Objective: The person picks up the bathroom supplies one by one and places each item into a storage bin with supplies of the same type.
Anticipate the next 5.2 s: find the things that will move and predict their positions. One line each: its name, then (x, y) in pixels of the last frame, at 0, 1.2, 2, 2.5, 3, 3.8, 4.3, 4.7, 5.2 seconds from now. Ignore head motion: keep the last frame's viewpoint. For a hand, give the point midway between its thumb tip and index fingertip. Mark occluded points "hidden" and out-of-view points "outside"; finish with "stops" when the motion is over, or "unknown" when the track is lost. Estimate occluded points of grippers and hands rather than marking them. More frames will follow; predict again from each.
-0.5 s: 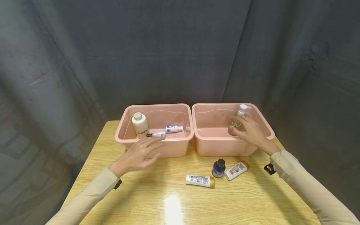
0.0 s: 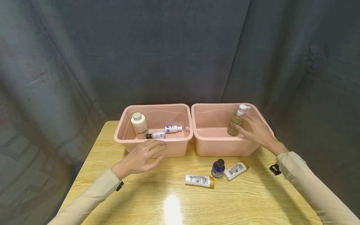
left hand: (167, 154) (169, 156) (172, 157) (177, 161) (180, 163) (188, 171) (189, 174) stops
right hand: (240, 122) (252, 124) (261, 125) stops

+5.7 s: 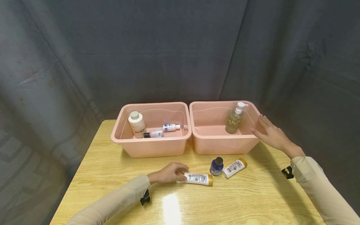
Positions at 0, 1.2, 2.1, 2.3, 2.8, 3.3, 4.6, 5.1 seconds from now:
small white bottle with gold cap: (199, 179) (198, 179) (197, 177) (196, 177) (196, 175) (196, 174) (195, 165) (197, 161)
left hand: (190, 176) (191, 181) (190, 180) (190, 178) (189, 174) (189, 172) (188, 163) (189, 158)

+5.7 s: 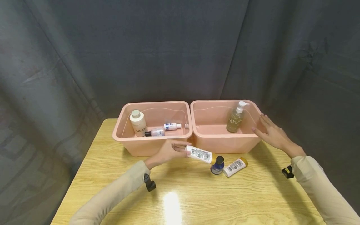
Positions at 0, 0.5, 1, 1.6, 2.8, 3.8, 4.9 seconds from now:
small white bottle with gold cap: (201, 155) (202, 149) (203, 144) (206, 136) (208, 120) (208, 114) (207, 108)
left hand: (191, 151) (193, 145) (195, 139) (196, 131) (199, 114) (200, 109) (200, 104)

